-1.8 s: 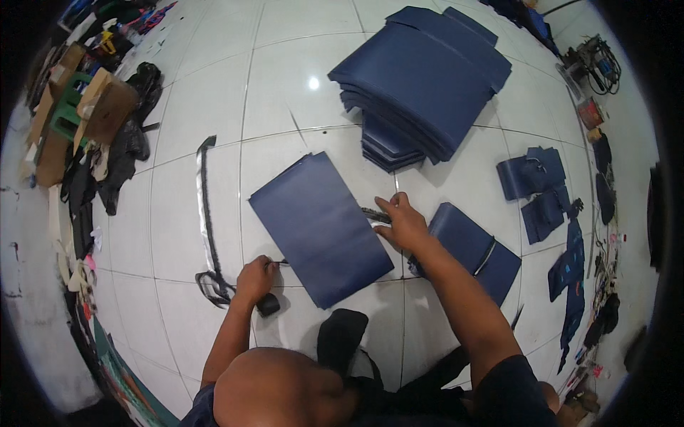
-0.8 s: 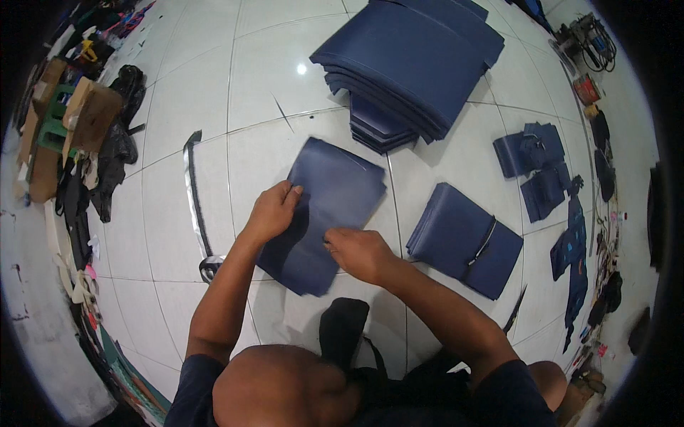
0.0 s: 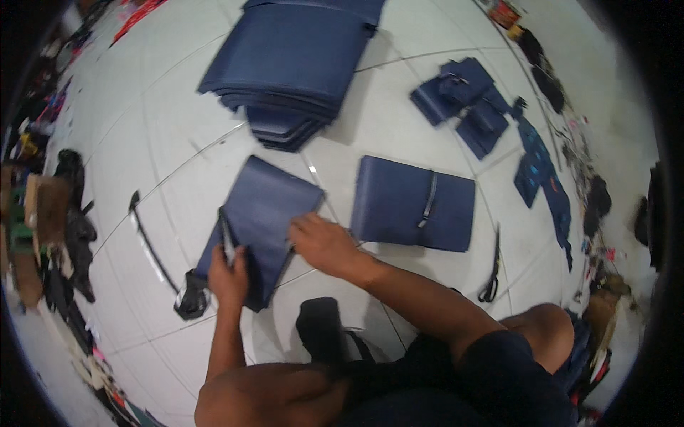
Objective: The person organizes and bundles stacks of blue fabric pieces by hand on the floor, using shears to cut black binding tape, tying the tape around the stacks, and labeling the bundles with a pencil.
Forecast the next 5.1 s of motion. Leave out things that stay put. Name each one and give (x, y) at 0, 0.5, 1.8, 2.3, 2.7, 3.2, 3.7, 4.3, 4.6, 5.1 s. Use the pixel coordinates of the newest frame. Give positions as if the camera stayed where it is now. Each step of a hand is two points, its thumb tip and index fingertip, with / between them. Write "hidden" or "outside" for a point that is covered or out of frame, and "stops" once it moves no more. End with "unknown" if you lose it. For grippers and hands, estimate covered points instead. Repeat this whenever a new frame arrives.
long black binding tape: (187, 299) (195, 298) (197, 305) (141, 227) (144, 225) (147, 223) (164, 256) (192, 299) (195, 300) (187, 300)
left hand: (239, 249)/(220, 246) (264, 256)/(263, 251) (259, 252)/(261, 258) (245, 255)/(245, 258) (251, 252)/(255, 244) (252, 246)/(255, 249) (259, 248)/(258, 253) (253, 245)/(258, 246) (260, 245)/(264, 247) (263, 247)/(268, 248)
right hand: (302, 242)/(300, 236) (261, 254)/(256, 248) (268, 246)/(271, 241) (263, 240)/(265, 234) (252, 247)/(253, 241) (261, 250)/(254, 248) (258, 253)/(256, 249) (266, 246)/(266, 243) (269, 246)/(268, 242) (275, 246)/(273, 241)

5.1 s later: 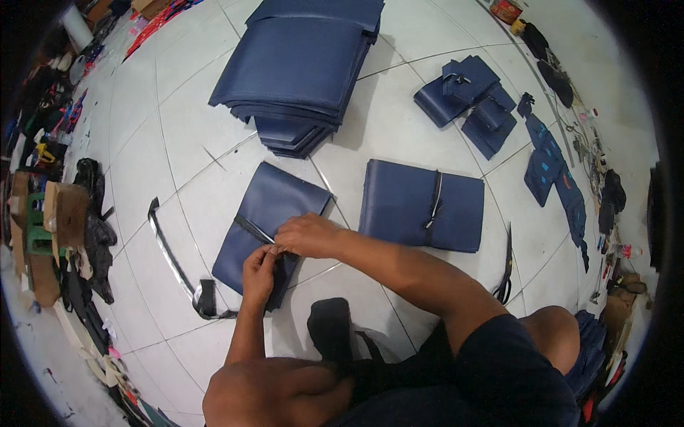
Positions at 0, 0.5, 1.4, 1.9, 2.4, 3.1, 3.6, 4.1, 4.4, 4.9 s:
tied blue fabric bundle: (423, 206) (423, 206) (423, 206) (423, 206) (423, 206) (420, 208) (440, 213) (478, 215) (478, 220) (477, 220)
black tailor's shears: (508, 267) (508, 267) (510, 271) (404, 220) (330, 251) (507, 319) (519, 313) (547, 294) stops
long black binding tape: (201, 299) (201, 295) (181, 269) (186, 274) (196, 259) hidden hidden (222, 266) stops
thin yellow pencil: hidden hidden hidden hidden (396, 221) hidden hidden (517, 213) (516, 207) (512, 205)
left hand: (275, 250)/(281, 251) (278, 256)/(271, 260) (238, 263)/(236, 266) (227, 251)/(227, 251) (188, 243)/(191, 244) (360, 186)/(334, 179) (386, 200)/(365, 185) (446, 214)/(423, 207) stops
right hand: (286, 249)/(285, 244) (311, 242)/(313, 231) (499, 297)/(506, 291) (428, 255)/(441, 224) (357, 270)/(361, 250) (489, 333)/(497, 340) (513, 309)/(511, 310) (520, 215)/(513, 210) (515, 205)/(513, 205) (508, 201)/(507, 203)

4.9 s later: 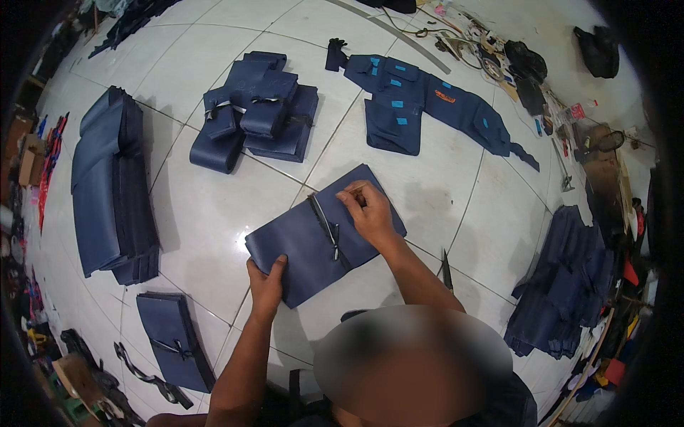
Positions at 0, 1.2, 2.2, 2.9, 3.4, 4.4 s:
thin yellow pencil: (354, 193) (361, 204) (369, 229) (400, 242) (370, 229) (381, 219)
right hand: (342, 196)/(348, 194) (356, 205)/(361, 200) (365, 232)/(370, 226) (390, 240)/(395, 237) (365, 233)/(371, 228) (377, 225)/(383, 220)

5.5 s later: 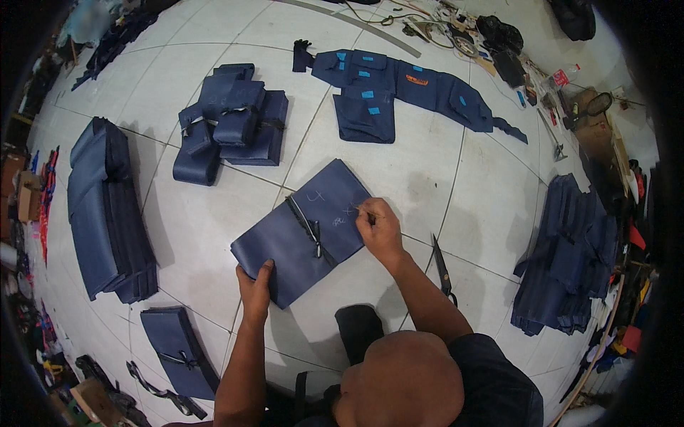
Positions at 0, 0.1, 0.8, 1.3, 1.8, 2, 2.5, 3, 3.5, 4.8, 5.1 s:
stack of blue fabric pieces: (177, 352) (177, 352) (177, 352) (177, 352) (177, 352) (177, 352) (177, 352) (177, 352) (177, 352) (199, 342) (245, 281)
tied blue fabric bundle: (308, 232) (308, 231) (311, 236) (298, 259) (260, 235) (214, 211) (165, 106) (170, 112) stops
thin yellow pencil: (362, 209) (379, 216) (368, 255) hidden hidden hidden hidden hidden hidden hidden hidden
left hand: (269, 262)/(254, 259) (269, 262)/(254, 259) (276, 272)/(273, 257) (267, 299)/(263, 284) (215, 262)/(205, 242) (165, 271)/(152, 251) (152, 126)/(154, 128) (170, 162)/(160, 158) (171, 383)/(176, 387) (187, 368)/(198, 357) (207, 311)/(223, 299)
right hand: (363, 213)/(367, 209) (374, 214)/(377, 212) (352, 251)/(354, 253) (331, 270)/(343, 259) (293, 259)/(305, 246) (264, 241)/(273, 212) (371, 231)/(373, 222) (376, 261)/(383, 264) (263, 274)/(279, 265) (201, 319)/(219, 306) (269, 259)/(293, 249)

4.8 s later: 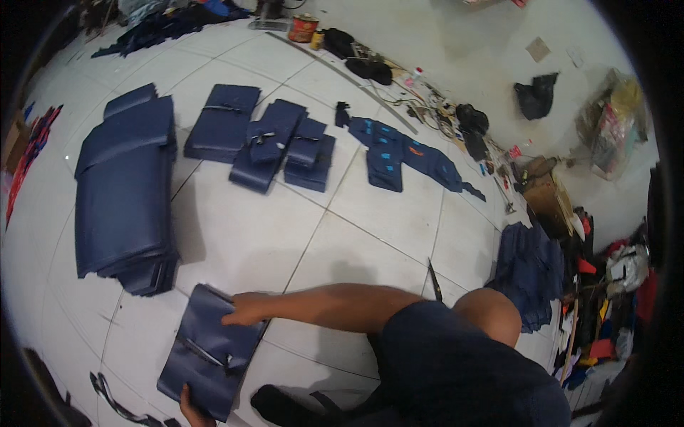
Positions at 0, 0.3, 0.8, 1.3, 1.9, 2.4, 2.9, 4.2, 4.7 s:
stack of blue fabric pieces: (212, 352) (291, 281) (365, 242) (352, 257) (354, 255) (355, 255) (354, 256) (352, 256) (344, 255)
thin yellow pencil: hidden hidden hidden (389, 236) (369, 213) (365, 221) (377, 231) (380, 234) (383, 258)
left hand: (185, 386)/(193, 376) (241, 311)/(247, 306) (328, 259)/(312, 263) (328, 293)/(317, 299) (344, 298)/(330, 305) (346, 298)/(331, 305) (344, 299)/(328, 304) (343, 298)/(325, 304) (332, 297)/(316, 303)
right hand: (227, 323)/(240, 314) (322, 259)/(326, 261) (402, 229)/(402, 232) (402, 235)/(386, 235) (363, 216)/(365, 211) (362, 223)/(364, 218) (375, 232)/(376, 229) (378, 234)/(381, 232) (385, 255)/(376, 260)

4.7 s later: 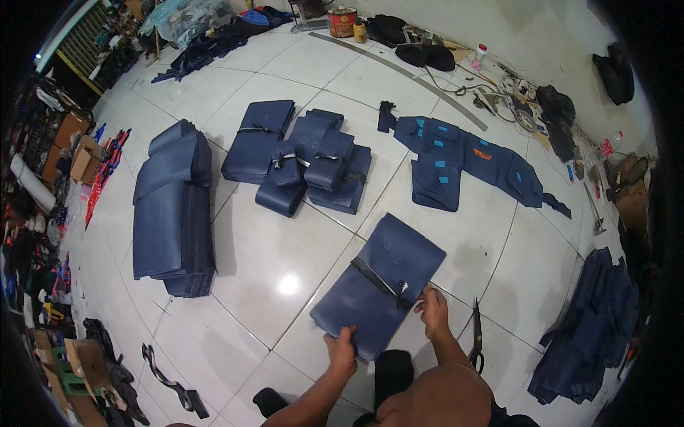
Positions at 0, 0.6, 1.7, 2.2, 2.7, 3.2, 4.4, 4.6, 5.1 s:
stack of blue fabric pieces: (379, 284) (367, 288) (257, 128) stops
long black binding tape: (173, 384) (173, 384) (173, 384) (173, 384) (173, 384) (156, 367) (205, 346) (220, 339) (202, 343)
left hand: (352, 327)/(342, 327) (336, 328)/(330, 318) (235, 148)/(242, 151) (270, 265)/(276, 249) (158, 289)/(172, 293) (161, 340)/(159, 345) (198, 352)/(199, 355) (213, 343)/(215, 344) (184, 320)/(192, 319)
right hand: (427, 288)/(419, 291) (408, 289)/(412, 289) (447, 302)/(455, 292) (384, 321)/(393, 319) (368, 335)/(382, 330) (261, 287)/(273, 282) (253, 336)/(265, 334) (248, 341)/(254, 314) (266, 310)/(268, 299)

